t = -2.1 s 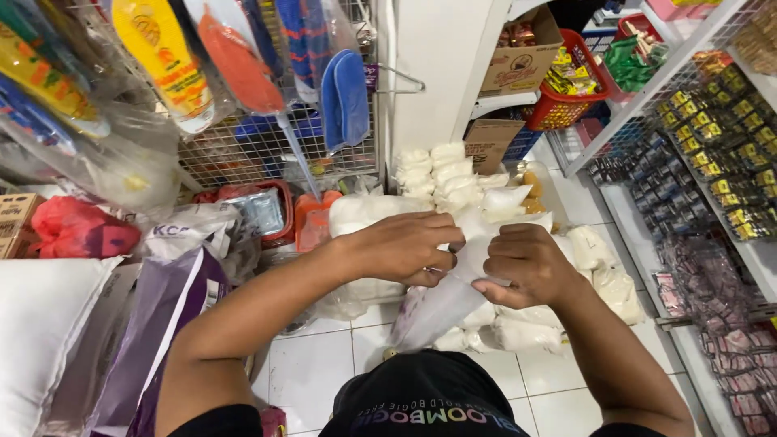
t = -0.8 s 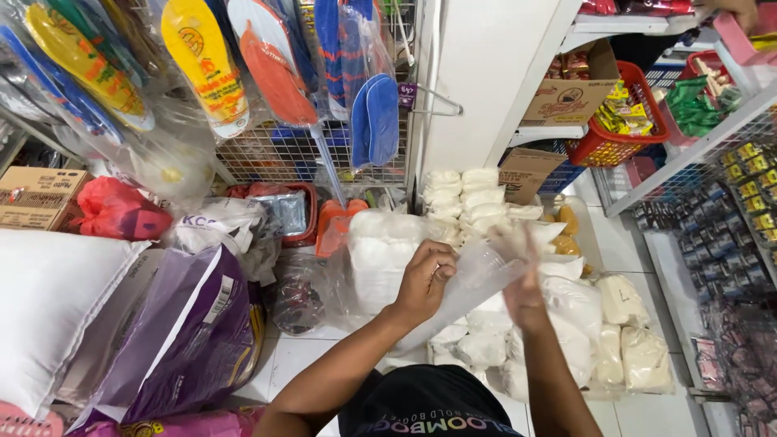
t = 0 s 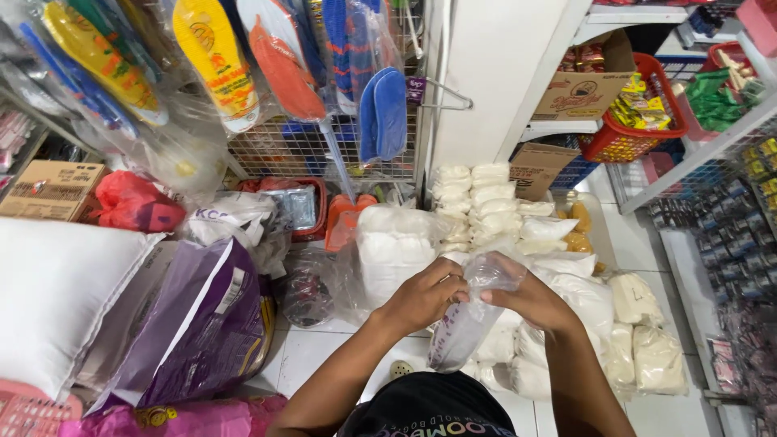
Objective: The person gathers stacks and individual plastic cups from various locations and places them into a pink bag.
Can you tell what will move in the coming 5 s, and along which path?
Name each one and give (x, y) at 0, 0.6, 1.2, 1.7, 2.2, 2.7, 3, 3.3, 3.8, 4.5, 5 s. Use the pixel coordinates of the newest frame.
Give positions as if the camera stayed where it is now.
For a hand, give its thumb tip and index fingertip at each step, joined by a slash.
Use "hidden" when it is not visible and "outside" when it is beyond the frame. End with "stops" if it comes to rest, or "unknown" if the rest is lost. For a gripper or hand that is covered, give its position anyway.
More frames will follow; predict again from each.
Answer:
sleeve of plastic cups with purple print: (467, 316) (409, 293) (326, 350) outside outside outside outside outside hidden hidden hidden
left hand: (460, 300)/(465, 291) (399, 292)/(389, 280) (347, 389)/(318, 341) outside outside outside outside outside unknown
right hand: (483, 295)/(475, 262) (431, 266)/(419, 284) (343, 279)/(343, 297) (230, 330)/(226, 349) (132, 402)/(126, 419) outside outside outside outside unknown

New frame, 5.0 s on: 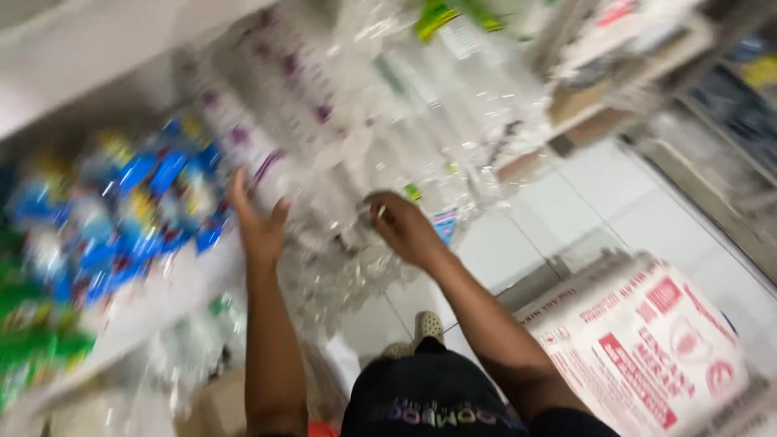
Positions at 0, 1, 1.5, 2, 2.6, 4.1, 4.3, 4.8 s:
left hand: (291, 197)/(240, 166) outside outside outside outside outside outside outside
right hand: (369, 215)/(368, 200) outside outside outside outside outside outside outside

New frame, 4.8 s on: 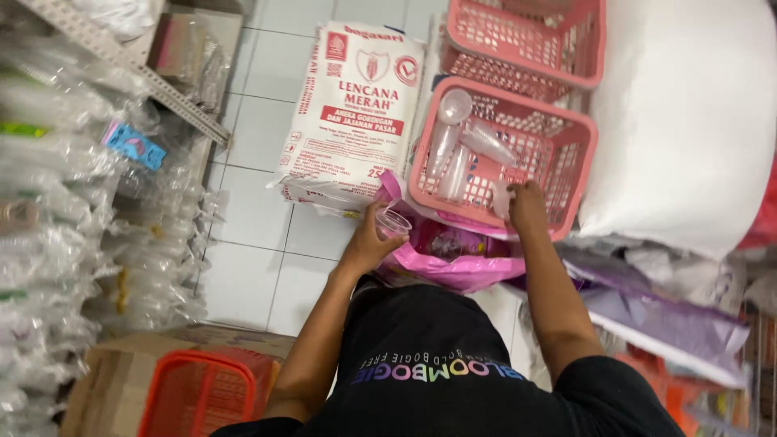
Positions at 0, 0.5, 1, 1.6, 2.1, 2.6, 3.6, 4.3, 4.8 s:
stack of clear plastic cups: (391, 223) (437, 266) (452, 270) (452, 272) (438, 257) (451, 248) (467, 239) (467, 241) (501, 265)
clear plastic cups: (503, 198) (524, 201) (492, 233) (571, 218) (571, 218) (544, 208) (488, 187) (515, 202) (516, 213)
left hand: (405, 240)/(382, 202) (458, 276)/(427, 241) (469, 290)/(435, 238) (467, 293)/(446, 253) (456, 272)/(433, 234) (467, 265)/(443, 226) (485, 255)/(465, 219) (484, 260)/(469, 216) (512, 295)/(507, 239)
right hand: (516, 202)/(512, 189) (543, 195)/(535, 183) (508, 225)/(499, 212) (508, 201)/(508, 187) (519, 198)/(531, 182) (514, 223)/(501, 206) (510, 182)/(502, 172) (539, 193)/(534, 178) (508, 252)/(500, 242)

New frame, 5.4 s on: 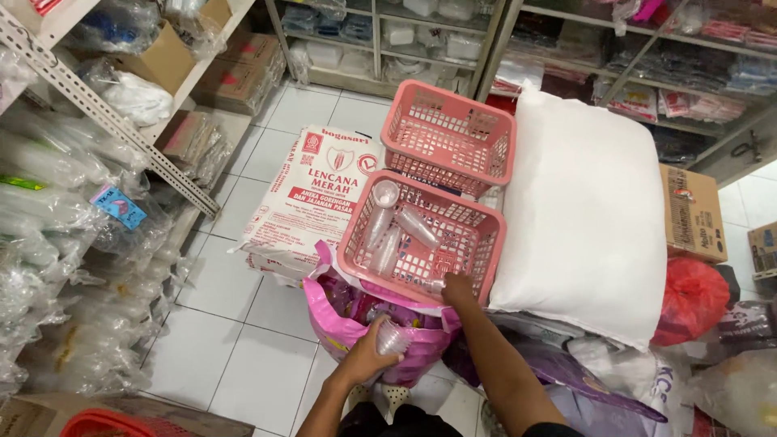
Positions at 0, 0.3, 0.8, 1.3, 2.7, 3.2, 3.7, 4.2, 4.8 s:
stack of clear plastic cups: (390, 339) (380, 344) (360, 328) (336, 319) (335, 337) (344, 327) (355, 324) (315, 291) (294, 304)
clear plastic cups: (435, 285) (437, 292) (431, 293) (412, 296) (425, 282) (389, 311) hidden hidden hidden
clear plastic cups: (387, 251) (387, 251) (387, 251) (387, 251) (387, 251) (387, 251) (387, 251) (356, 239) (356, 256)
left hand: (401, 361)/(385, 316) (388, 367)/(377, 317) (363, 351)/(362, 300) (333, 346)/(342, 293) (344, 360)/(334, 312) (350, 351)/(344, 300) (349, 351)/(354, 301) (311, 315)/(311, 270) (292, 329)/(293, 284)
right hand: (442, 288)/(444, 275) (452, 287)/(450, 274) (441, 288)/(439, 280) (426, 295)/(430, 279) (412, 301)/(419, 283) (405, 307)/(399, 302) (375, 314)/(373, 307) (362, 265)/(366, 248) (380, 255)/(379, 249)

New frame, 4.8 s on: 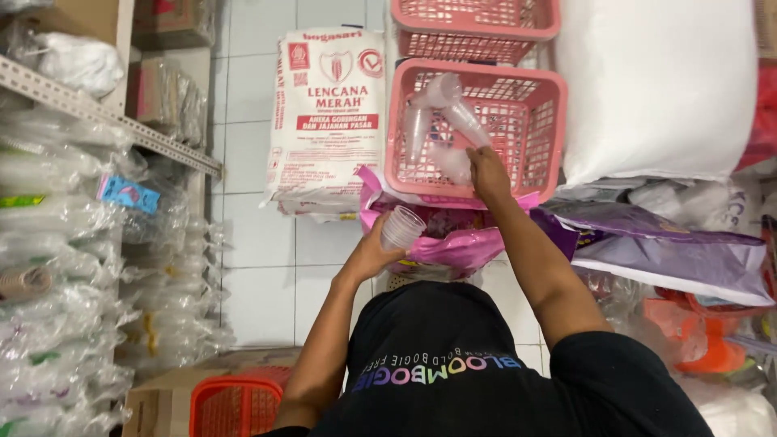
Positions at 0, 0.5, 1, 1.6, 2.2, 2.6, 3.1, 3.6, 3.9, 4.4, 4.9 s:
stack of clear plastic cups: (401, 228) (441, 229) (491, 228) (484, 215) (473, 219) (477, 237) (471, 251) (457, 257) (493, 246) (521, 228) (519, 229)
clear plastic cups: (452, 164) (487, 178) (499, 160) (482, 156) (502, 152) (517, 174) (517, 174) (503, 195) (496, 183) (492, 173) (526, 171)
left hand: (407, 253)/(392, 208) (439, 256)/(435, 204) (483, 257)/(488, 205) (493, 243)/(470, 197) (484, 246)/(458, 205) (475, 266)/(467, 213) (468, 282)/(448, 238) (464, 285)/(435, 251) (505, 273)/(465, 245) (536, 251)/(496, 225) (533, 252)/(492, 229)
right hand: (470, 158)/(467, 151) (525, 190)/(522, 171) (508, 218)/(504, 205) (508, 171)/(502, 153) (523, 148)/(516, 130) (515, 210)/(504, 203) (513, 221)/(508, 215) (519, 189)/(521, 170) (522, 186)/(508, 171) (506, 173)/(495, 164) (538, 161)/(523, 150)

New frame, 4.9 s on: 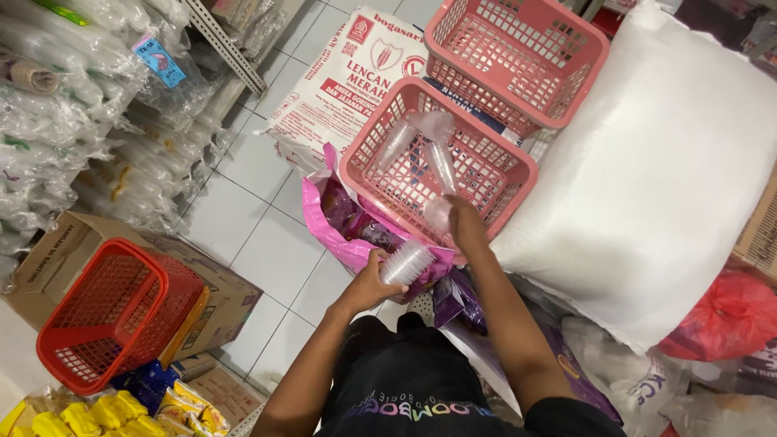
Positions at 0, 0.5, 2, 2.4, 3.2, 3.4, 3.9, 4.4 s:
stack of clear plastic cups: (406, 265) (419, 276) (396, 273) (374, 259) (337, 252) (335, 250) (317, 257) (319, 285)
clear plastic cups: (438, 214) (441, 215) (454, 270) hidden hidden hidden hidden hidden
clear plastic cup: (435, 125) (435, 125) (435, 125) (435, 125) (436, 174) (436, 200) (416, 246) (386, 235)
left hand: (405, 290)/(385, 254) (402, 307)/(398, 263) (373, 301)/(378, 255) (344, 278)/(362, 238) (319, 281)/(318, 244) (317, 278)/(317, 241) (292, 278)/(305, 240) (276, 293)/(304, 266)
right hand: (456, 210)/(447, 194) (444, 260)/(436, 244) (476, 268)/(473, 254) (419, 239)/(408, 226) (450, 179)/(455, 178) (453, 203)/(457, 202) (434, 264)/(440, 262) (358, 277)/(356, 267)

